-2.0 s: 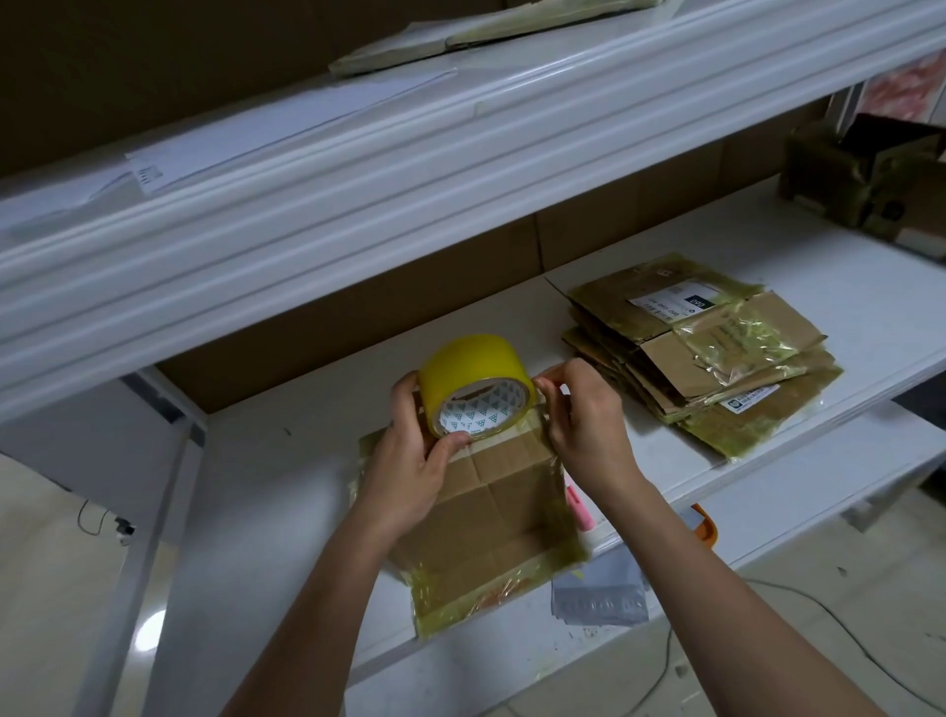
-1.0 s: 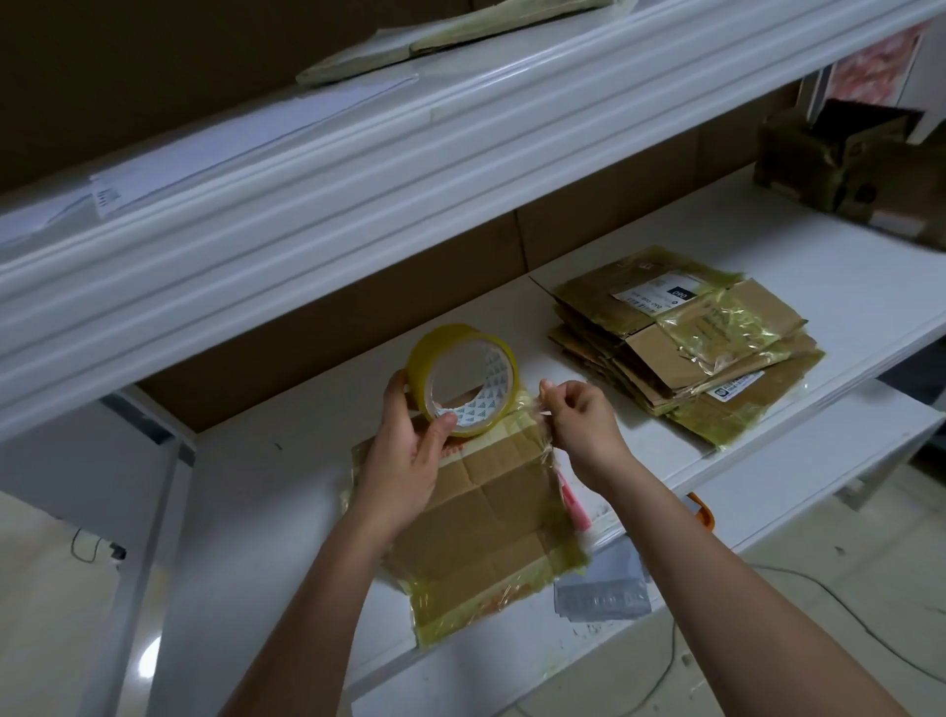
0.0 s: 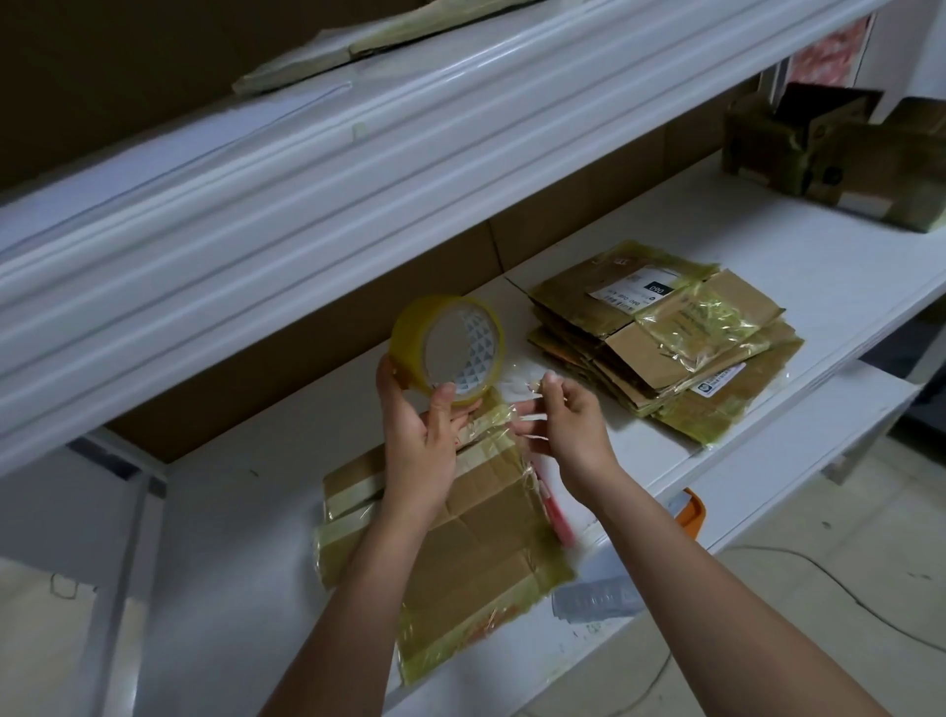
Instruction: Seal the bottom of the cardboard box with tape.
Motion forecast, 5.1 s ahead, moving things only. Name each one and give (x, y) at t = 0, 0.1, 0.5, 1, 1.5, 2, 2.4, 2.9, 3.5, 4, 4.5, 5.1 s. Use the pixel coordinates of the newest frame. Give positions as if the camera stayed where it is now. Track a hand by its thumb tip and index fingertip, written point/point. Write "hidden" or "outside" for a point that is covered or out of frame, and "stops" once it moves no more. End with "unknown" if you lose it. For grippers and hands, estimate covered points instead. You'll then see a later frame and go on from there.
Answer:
yellow tape roll: (448, 350) (446, 348) (458, 359) (440, 371) (449, 376) (448, 398) (450, 405) (445, 402) (384, 449) (391, 456) (336, 484) (273, 529)
small cardboard box: (451, 529) (451, 530) (446, 542) (442, 540) (446, 546) (449, 546) (450, 550) (453, 547) (444, 534) (437, 546) (428, 539) (422, 532)
left hand: (449, 386)/(404, 345) (449, 381)/(401, 342) (448, 395)/(397, 339) (432, 410)/(385, 371) (437, 413)/(398, 370) (410, 419)/(385, 377) (408, 420)/(387, 376) (406, 415)/(388, 372) (351, 444)/(331, 405) (367, 479)/(336, 418) (324, 499)/(291, 432) (262, 519)/(270, 457)
right hand: (550, 373)/(531, 391) (542, 366)/(528, 387) (544, 370)/(551, 396) (535, 379)/(533, 404) (552, 375)/(550, 399) (543, 405)/(541, 423) (528, 440)/(526, 452) (522, 454)/(500, 439) (478, 504)/(494, 405) (447, 514)/(455, 410) (429, 523)/(435, 429) (408, 527)/(395, 433)

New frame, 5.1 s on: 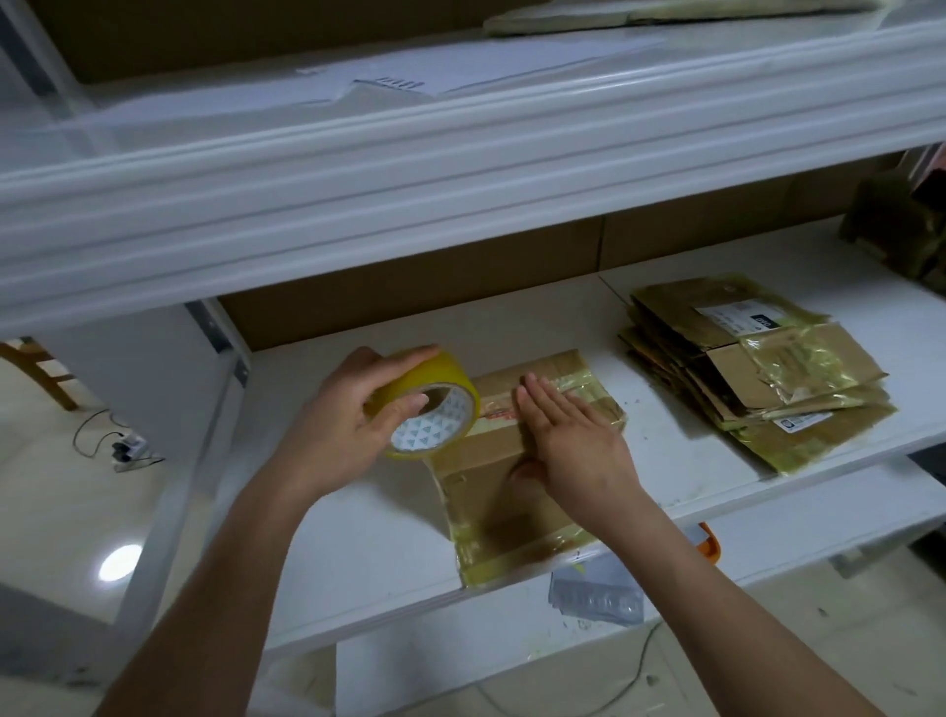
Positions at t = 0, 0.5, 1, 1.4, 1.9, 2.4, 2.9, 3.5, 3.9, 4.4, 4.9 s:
yellow tape roll: (424, 405) (378, 469) (390, 486) (417, 493) (435, 522) (436, 536) (445, 546) (428, 534) (431, 532) (435, 536) (432, 542)
small cardboard box: (513, 461) (512, 452) (511, 450) (501, 419) (482, 406) stops
pink utility knife: (589, 424) (589, 424) (589, 424) (589, 424) (589, 424) (589, 424) (589, 424) (589, 424) (604, 415) (580, 377) (504, 430)
left hand: (418, 394)/(437, 345) (388, 440)/(405, 420) (398, 443)/(415, 427) (417, 452)/(414, 435) (449, 461)/(450, 463) (449, 462)/(454, 473) (438, 470)/(439, 485) (431, 462)/(432, 470) (431, 461)/(432, 474) (436, 467)/(436, 475) (433, 468)/(433, 482)
right hand: (504, 452)/(515, 368) (501, 454)/(507, 365) (463, 453)/(491, 358) (452, 405)/(461, 394) (451, 442)/(455, 379) (441, 438)/(452, 387) (445, 448)/(450, 386) (578, 394)/(571, 380) (625, 428)/(629, 428) (602, 398)/(596, 376) (538, 394)/(525, 409)

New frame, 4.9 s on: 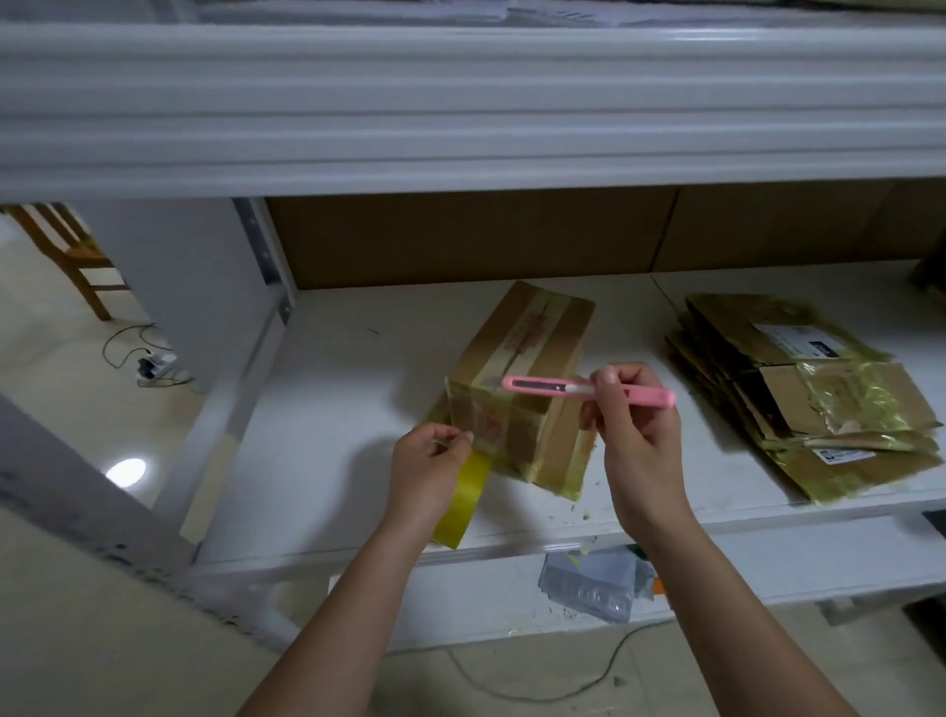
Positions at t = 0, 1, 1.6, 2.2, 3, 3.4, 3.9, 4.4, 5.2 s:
yellow tape roll: (461, 498) (440, 498) (444, 498) (385, 505) (320, 510) (324, 495) (332, 492) stops
pink utility knife: (588, 390) (546, 440) (644, 439) (639, 452) stops
left hand: (469, 430)/(468, 442) (447, 432)/(450, 438) (444, 431)/(446, 440) (405, 439)/(402, 450) (334, 471)/(326, 490) (381, 453)/(365, 443) (410, 412)/(420, 351) (483, 439)/(521, 380) (522, 431)/(516, 385)
right hand: (601, 372)/(583, 385) (524, 434)/(538, 449) (643, 459)/(638, 429) (465, 477)/(461, 466) (384, 478)/(401, 499) (398, 490)/(415, 492) (511, 475)/(527, 438) (554, 416)/(546, 387) (541, 413)/(548, 391)

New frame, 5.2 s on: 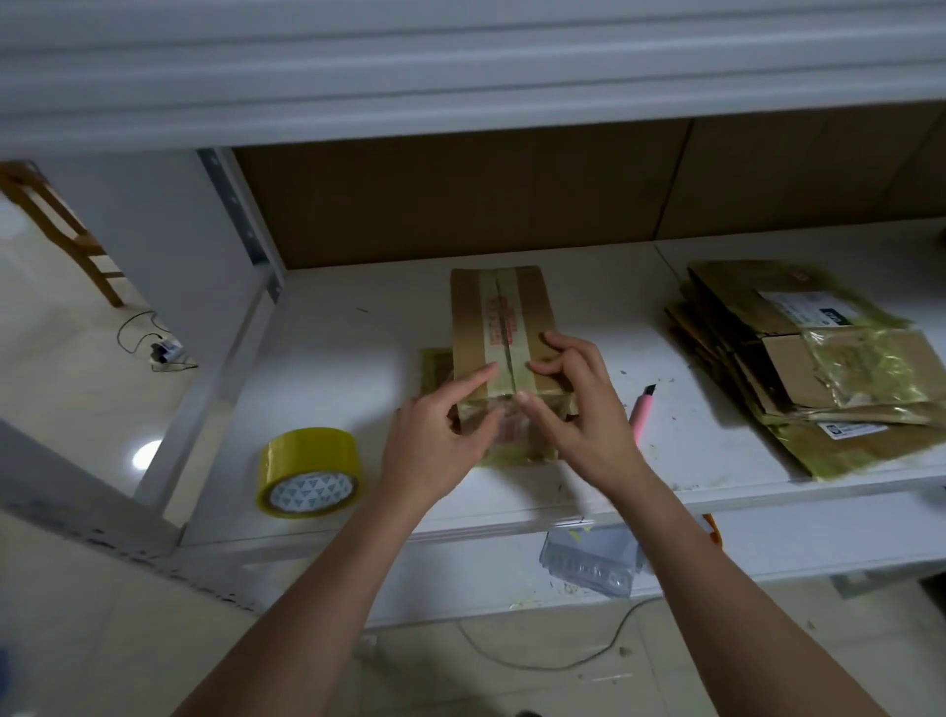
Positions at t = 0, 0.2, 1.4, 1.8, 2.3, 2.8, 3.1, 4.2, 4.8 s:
yellow tape roll: (309, 472) (309, 472) (308, 475) (298, 478) (289, 481) (236, 499) (287, 459) (409, 409) (417, 423)
left hand: (502, 410)/(495, 363) (501, 396)/(493, 360) (339, 432)/(330, 418) (321, 442)/(323, 444) (311, 451)/(320, 446) (233, 465)/(258, 463) (282, 485)/(300, 403) (462, 411)/(461, 368) (462, 412)/(464, 379)
right hand: (519, 391)/(530, 367) (517, 385)/(526, 374) (476, 469)/(460, 450) (374, 485)/(385, 485) (396, 462)/(377, 470) (375, 438)/(356, 437) (428, 393)/(443, 365) (594, 373)/(613, 360) (569, 391)/(591, 392)

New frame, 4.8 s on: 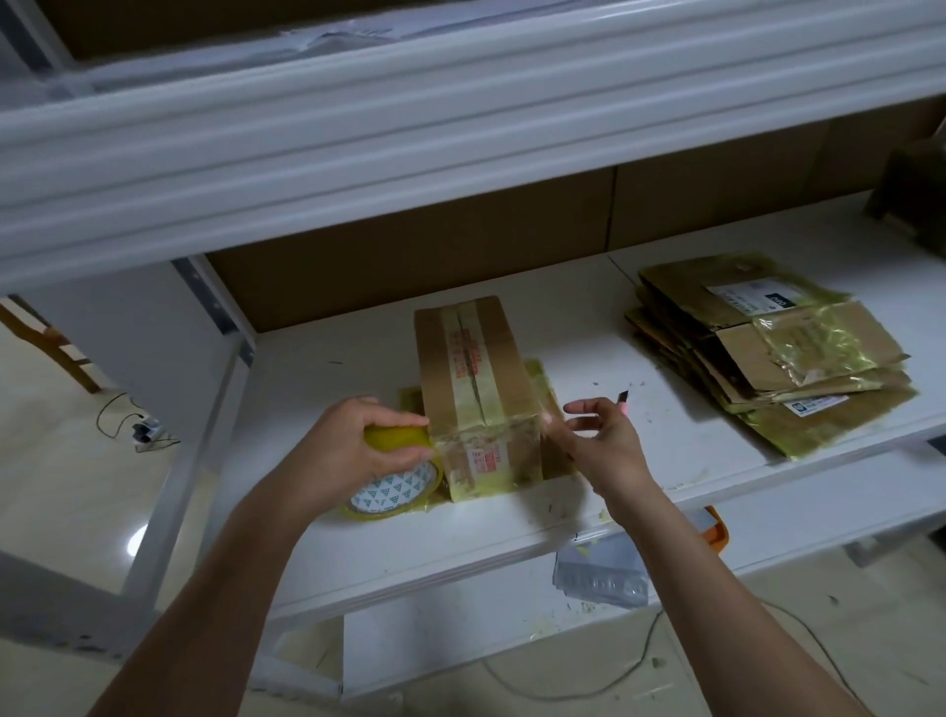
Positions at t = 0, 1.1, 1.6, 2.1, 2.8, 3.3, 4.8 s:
yellow tape roll: (392, 472) (408, 470) (394, 511) (412, 518) (414, 517) (414, 516) (395, 527)
pink utility knife: (621, 404) (621, 404) (621, 404) (621, 404) (602, 448) (626, 428) (521, 461)
left hand: (437, 452)/(436, 419) (410, 422)/(417, 411) (428, 442)/(428, 455) (421, 443)/(440, 455) (430, 437)/(441, 450) (436, 433)/(437, 445) (420, 446)/(422, 464)
right hand: (541, 412)/(563, 409) (504, 402)/(490, 379) (519, 387)/(500, 372) (446, 423)/(503, 362) (630, 422)/(604, 390) (617, 421)/(624, 417) (496, 457)/(502, 463)

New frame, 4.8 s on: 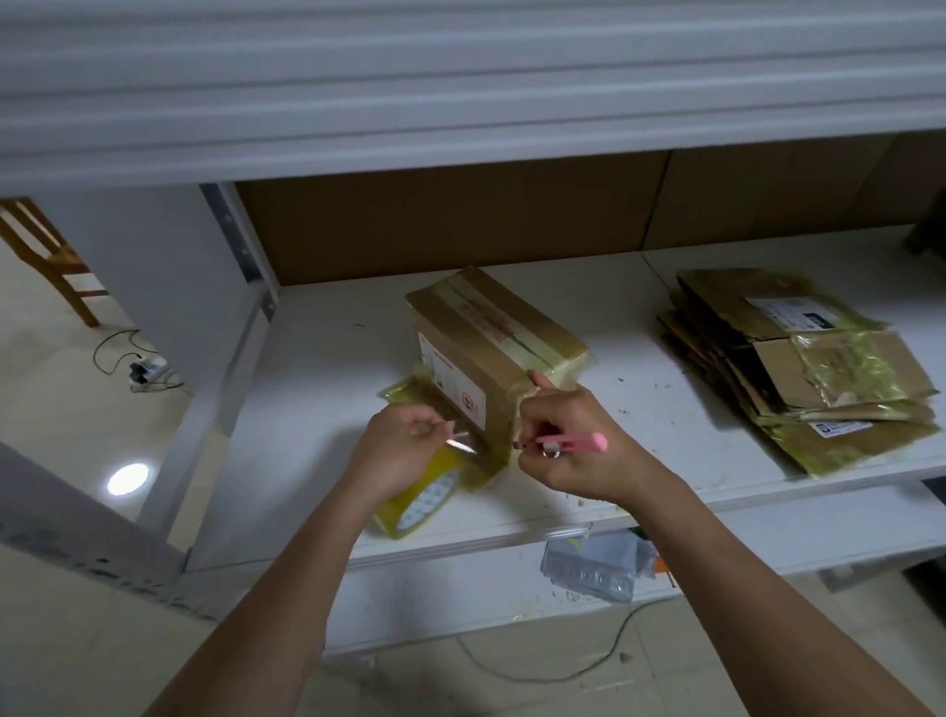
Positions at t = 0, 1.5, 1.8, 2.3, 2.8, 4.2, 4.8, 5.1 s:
yellow tape roll: (417, 494) (412, 508) (390, 490) (306, 506) (323, 501) (404, 463) stops
small cardboard box: (494, 365) (494, 365) (494, 365) (494, 365) (494, 365) (518, 363) stops
pink utility knife: (563, 444) (646, 450) stops
left hand: (450, 417)/(450, 435) (439, 447)/(443, 461) (401, 492)/(387, 432) (362, 499)/(354, 448) (402, 480)/(382, 419) (485, 397)/(502, 372) (482, 403)/(503, 373) (494, 402)/(497, 373)
right hand: (529, 437)/(537, 444) (435, 464)/(446, 481) (442, 453)/(454, 481) (410, 472)/(432, 489) (436, 484)/(457, 456) (564, 388)/(557, 360) (586, 399)/(562, 362) (563, 402)/(563, 363)

